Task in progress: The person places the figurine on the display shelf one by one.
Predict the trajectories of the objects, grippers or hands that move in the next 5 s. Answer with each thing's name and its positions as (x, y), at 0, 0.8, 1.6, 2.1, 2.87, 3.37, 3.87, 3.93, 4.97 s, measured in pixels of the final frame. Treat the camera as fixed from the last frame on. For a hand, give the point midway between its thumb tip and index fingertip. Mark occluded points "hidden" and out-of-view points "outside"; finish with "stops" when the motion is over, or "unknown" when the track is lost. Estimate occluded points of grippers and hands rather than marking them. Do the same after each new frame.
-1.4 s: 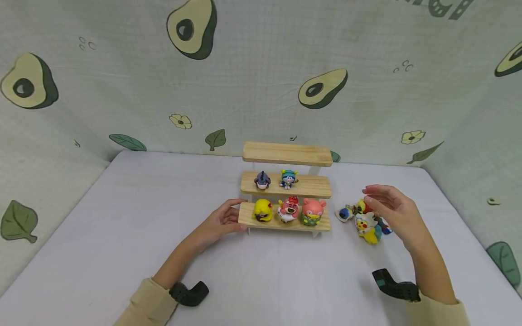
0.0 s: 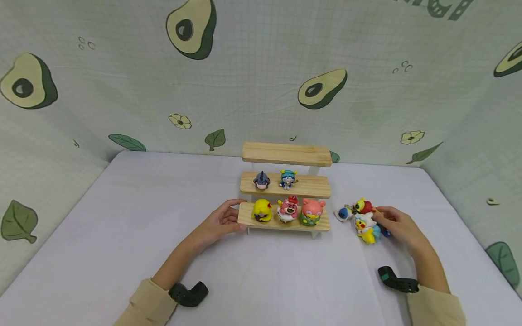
green alien figurine in red suit: (365, 206) (369, 205) (383, 183) (357, 178) (318, 176) stops
right hand: (380, 214) (381, 213) (384, 186) (348, 181) (317, 175) (315, 176) (318, 177) (319, 177) (326, 176)

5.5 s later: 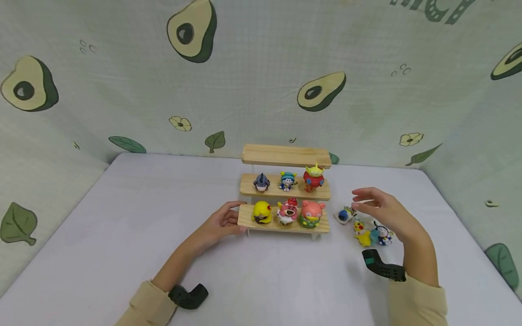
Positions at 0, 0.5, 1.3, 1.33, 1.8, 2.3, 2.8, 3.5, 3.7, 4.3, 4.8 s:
yellow Pikachu figurine with white hood: (363, 233) (363, 234) (363, 218) (363, 215) (356, 185) (298, 154) (263, 142) stops
right hand: (356, 198) (366, 218) (367, 208) (368, 205) (370, 178) (305, 144) (264, 131) (260, 132) (260, 133) (260, 134) (282, 130)

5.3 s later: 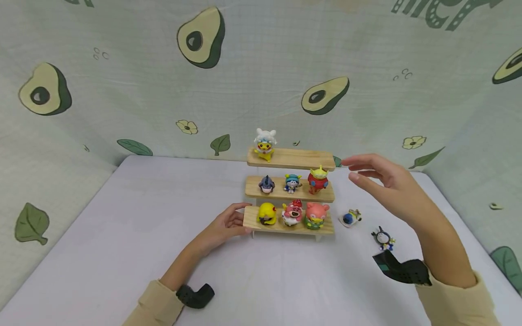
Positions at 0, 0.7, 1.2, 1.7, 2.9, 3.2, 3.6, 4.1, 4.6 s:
Doraemon figurine with dark antlered hood: (383, 239) (383, 239) (383, 239) (383, 240) (362, 185) (339, 160) (304, 150) (294, 151) (294, 150)
right hand: (350, 170) (391, 223) (392, 236) (389, 240) (367, 185) (344, 161) (307, 149) (297, 150) (296, 148)

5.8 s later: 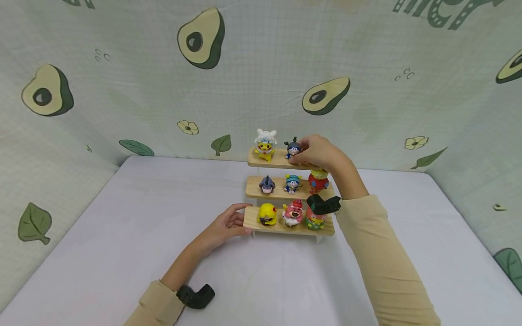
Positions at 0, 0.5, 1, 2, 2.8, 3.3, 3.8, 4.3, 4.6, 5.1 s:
right hand: (294, 157) (294, 156) (303, 150) (352, 181) (360, 204) (361, 216) (359, 217) (354, 214) (352, 214) (349, 212)

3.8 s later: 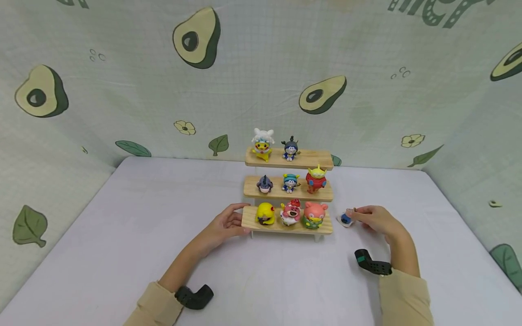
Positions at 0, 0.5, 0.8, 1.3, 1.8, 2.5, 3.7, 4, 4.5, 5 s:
crowned king Minion figurine: (347, 218) (345, 216) (345, 216) (345, 214) (350, 196) (356, 175) (320, 147) (317, 146) stops
right hand: (356, 216) (351, 212) (349, 213) (346, 210) (351, 193) (359, 170) (322, 140) stops

